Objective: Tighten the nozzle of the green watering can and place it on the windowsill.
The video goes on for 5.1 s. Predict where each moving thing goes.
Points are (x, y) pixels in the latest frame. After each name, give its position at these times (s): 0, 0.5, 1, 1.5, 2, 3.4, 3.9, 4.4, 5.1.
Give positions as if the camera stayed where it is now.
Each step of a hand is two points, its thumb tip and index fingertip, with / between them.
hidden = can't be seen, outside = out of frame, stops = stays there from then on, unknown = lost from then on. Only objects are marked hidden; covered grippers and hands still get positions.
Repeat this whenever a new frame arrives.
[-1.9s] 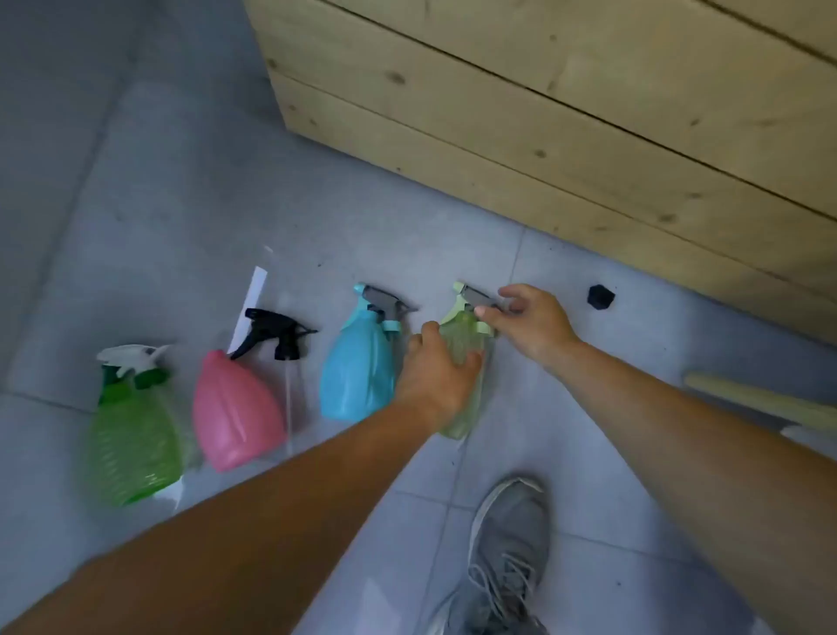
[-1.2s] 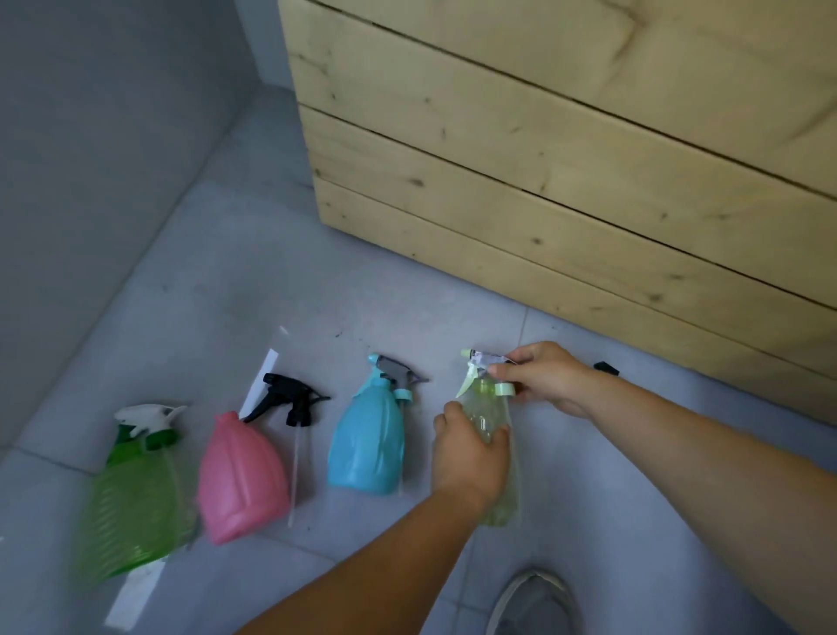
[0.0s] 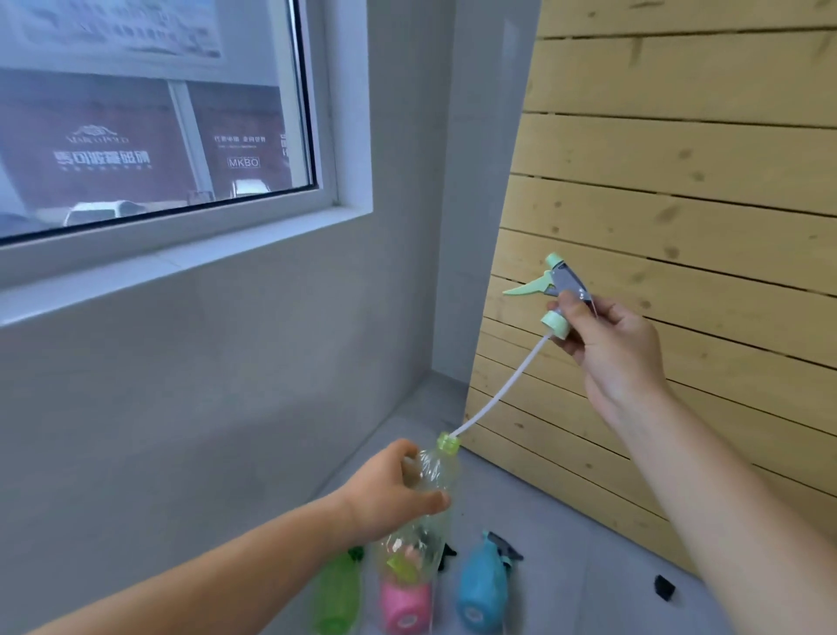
clear pale green bottle: (418, 517) (444, 494) (441, 488) (448, 499) (444, 498) (454, 495) (453, 490) (448, 478) (466, 472)
pale green and grey spray nozzle: (560, 281) (479, 355) (486, 359) (494, 369) (497, 372) (499, 367) (503, 366) (501, 361) (497, 334)
left hand: (449, 494)/(424, 450) (471, 466)/(459, 445) (480, 453)/(468, 433) (484, 456)/(482, 439) (479, 460)/(478, 437) (497, 451)/(489, 431) (495, 456)/(497, 431) (500, 454)/(467, 416) (485, 432)/(493, 438)
right hand: (562, 297)/(559, 298) (483, 371)/(482, 370) (490, 412)/(474, 377) (492, 410)/(484, 390) (494, 413)/(485, 391) (477, 391)/(481, 379) (483, 394)/(486, 384) (483, 393)/(484, 385) (500, 367)/(475, 360)

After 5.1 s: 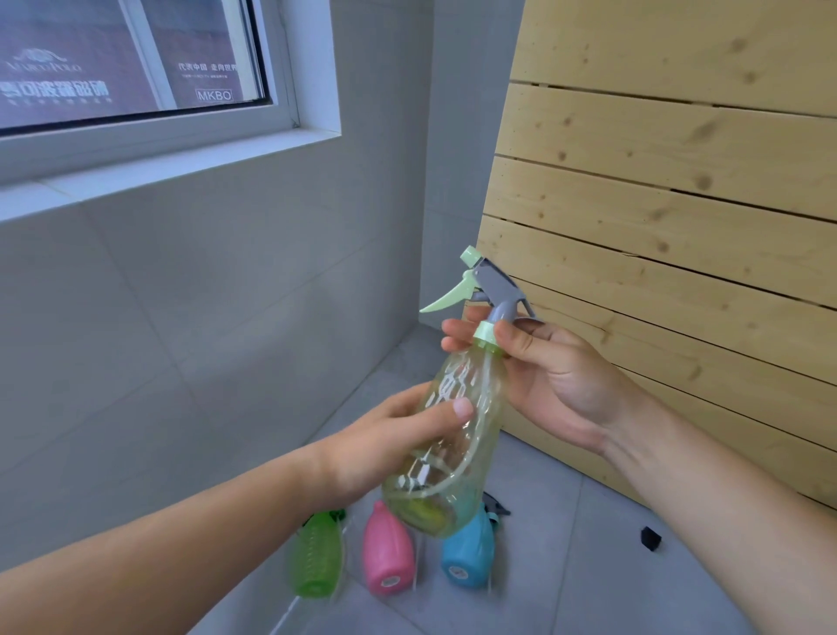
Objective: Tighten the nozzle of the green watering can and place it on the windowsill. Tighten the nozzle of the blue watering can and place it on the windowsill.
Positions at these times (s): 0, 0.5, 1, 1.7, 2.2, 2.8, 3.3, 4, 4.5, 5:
clear pale green bottle: (450, 443) (439, 426) (403, 358) (260, 92) (258, 95) (254, 101) stops
pale green and grey spray nozzle: (489, 284) (478, 278) (384, 205) outside outside outside stops
blue bottle: (468, 553) (468, 553) (468, 553) (468, 553) (468, 553) (468, 553) (468, 553) (475, 520) (475, 516) (471, 452)
blue and grey spray nozzle: (494, 505) (494, 505) (494, 505) (494, 505) (494, 505) (494, 505) (494, 505) (484, 495) (485, 489) (505, 386)
left hand: (472, 410)/(482, 411) (476, 399)/(450, 403) (400, 306)/(406, 322) (238, 55)/(231, 43) (244, 65)/(224, 58) (238, 72)/(209, 66) (418, 416)/(409, 413) (486, 533)/(457, 525) (491, 527)/(464, 529) (477, 465)/(459, 445)
right hand: (493, 326)/(461, 317) (478, 320)/(462, 314) (425, 322)/(410, 297) (250, 48)/(263, 52) (254, 66)/(258, 58) (305, 115)/(317, 110) (468, 418)/(467, 419) (485, 501)/(498, 509) (488, 499)/(495, 501) (508, 398)/(510, 401)

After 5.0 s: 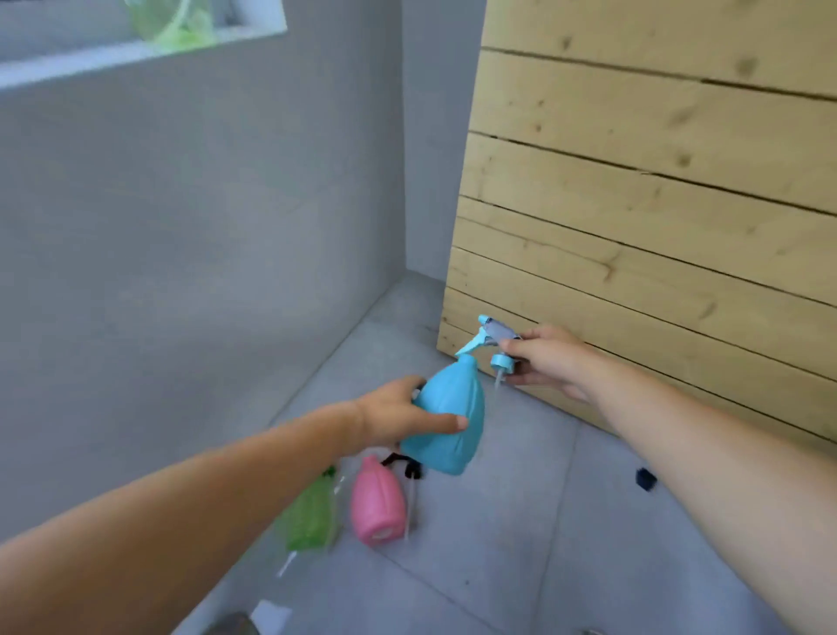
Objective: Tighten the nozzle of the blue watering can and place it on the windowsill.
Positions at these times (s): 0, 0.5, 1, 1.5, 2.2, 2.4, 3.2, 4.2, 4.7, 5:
blue bottle: (446, 418) (375, 448) (430, 439) (435, 421) (438, 412) (439, 423) (443, 424) (441, 412) (434, 421) (426, 401)
blue and grey spray nozzle: (496, 334) (614, 146) (508, 244) (513, 254) (495, 272) (488, 274) (483, 266) (486, 239) (479, 238) (483, 222)
left hand: (463, 422)/(444, 400) (404, 456)/(390, 383) (445, 441)/(442, 356) (458, 425)/(450, 381) (462, 432)/(436, 380) (481, 420)/(436, 373) (474, 401)/(449, 362) (481, 383)/(462, 363) (476, 390)/(463, 367) (475, 379)/(446, 351)
right hand: (500, 347)/(501, 350) (608, 180)/(589, 172) (513, 276)/(494, 265) (492, 306)/(484, 261) (478, 305)/(471, 289) (474, 306)/(468, 285) (477, 300)/(469, 279) (487, 280)/(470, 261) (481, 275)/(460, 258) (479, 269)/(468, 248)

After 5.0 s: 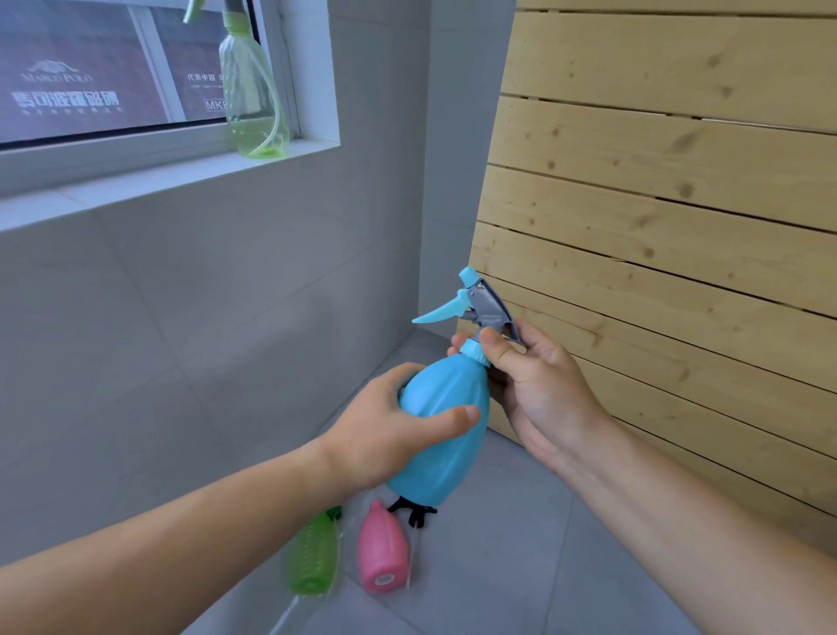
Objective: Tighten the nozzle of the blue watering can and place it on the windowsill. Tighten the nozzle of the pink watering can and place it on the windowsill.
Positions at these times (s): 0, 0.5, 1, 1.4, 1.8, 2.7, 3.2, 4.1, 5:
blue bottle: (438, 429) (436, 414) (333, 285) (193, 109) (160, 117) stops
blue and grey spray nozzle: (483, 302) (466, 283) (300, 149) outside outside outside stops
pink bottle: (382, 550) (382, 550) (382, 550) (382, 550) (382, 550) (382, 550) (382, 550) (382, 550) (405, 511)
black spray nozzle: (416, 511) (416, 511) (416, 511) (416, 511) (416, 511) (416, 511) (416, 511) (416, 511) (422, 458)
left hand: (475, 414)/(454, 394) (450, 382)/(449, 378) (319, 255)/(330, 256) (179, 85)/(177, 83) (152, 94)/(138, 96) (151, 98)/(113, 93) (175, 113)/(145, 128) (394, 502)/(360, 508) (419, 493)/(397, 500)
right hand: (480, 333)/(472, 318) (483, 321)/(463, 323) (348, 278)/(347, 242) (208, 85)/(207, 59) (165, 98)/(171, 71) (177, 102)/(201, 62) (282, 186)/(286, 172) (414, 500)/(426, 494) (423, 467)/(426, 465)

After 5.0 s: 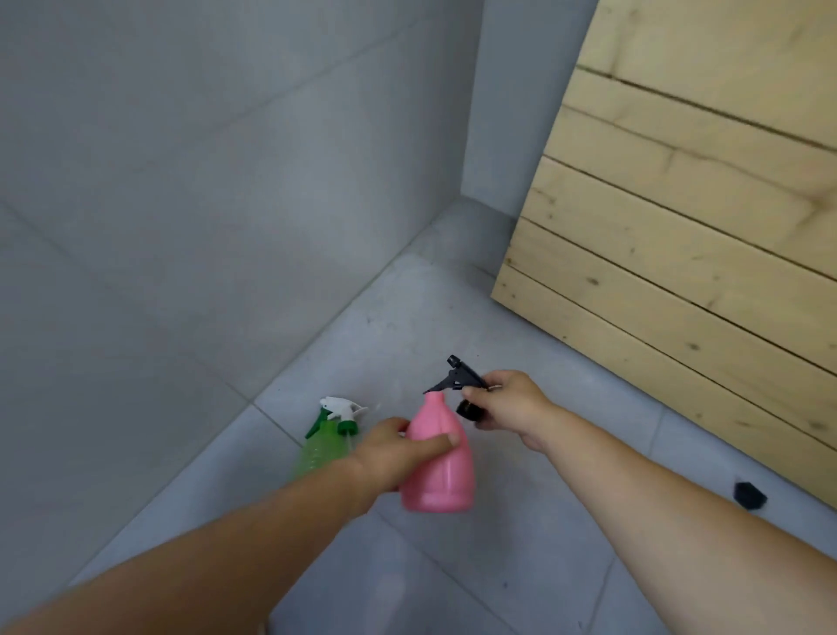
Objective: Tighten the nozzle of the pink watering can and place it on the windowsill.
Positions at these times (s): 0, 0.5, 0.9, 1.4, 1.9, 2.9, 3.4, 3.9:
pink bottle: (438, 457) (413, 436) (420, 565) (506, 597) outside hidden (526, 542) (485, 576)
black spray nozzle: (463, 380) outside hidden hidden hidden hidden hidden hidden
left hand: (460, 439)/(427, 435) (458, 437)/(435, 346) (489, 573)/(469, 379) (599, 575)/(535, 373) (550, 556)/(528, 390) unknown
right hand: (464, 393)/(468, 392) (728, 55)/(706, 76) outside (627, 225)/(585, 181) (602, 261)/(530, 186) unknown

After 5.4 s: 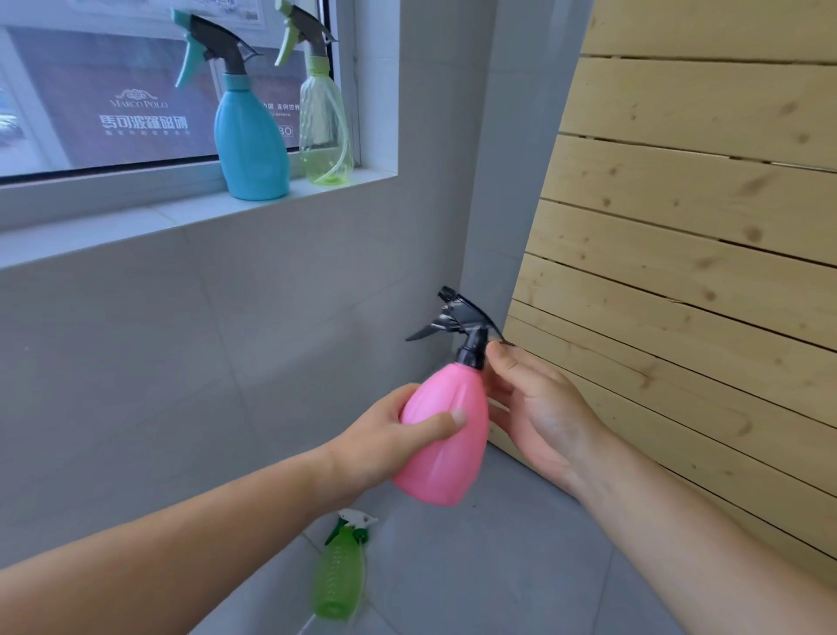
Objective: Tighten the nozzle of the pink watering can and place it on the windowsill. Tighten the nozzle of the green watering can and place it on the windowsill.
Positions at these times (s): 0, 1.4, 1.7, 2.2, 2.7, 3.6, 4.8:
pink bottle: (442, 436) (136, 164) (138, 160) (145, 158) (143, 154) hidden hidden
black spray nozzle: (463, 317) (66, 20) (74, 23) (84, 26) (89, 26) hidden hidden
ribbed bright green bottle: (339, 576) (339, 576) (339, 576) (339, 576) (339, 576) (339, 576) (335, 553)
white and green spray nozzle: (354, 522) (354, 522) (354, 522) (354, 522) (354, 522) (354, 522) (371, 486)
left hand: (464, 415)/(453, 395) (119, 147)/(107, 129) (122, 139)/(104, 121) (136, 137)/(113, 120) (111, 122)/(67, 119) (345, 488)/(328, 493) (351, 530)/(343, 540)
right hand: (486, 350)/(469, 349) (143, 144)/(153, 103) (150, 148)/(157, 108) (169, 147)/(165, 105) (187, 154)/(203, 118) (375, 483)/(378, 488) (377, 489)/(379, 493)

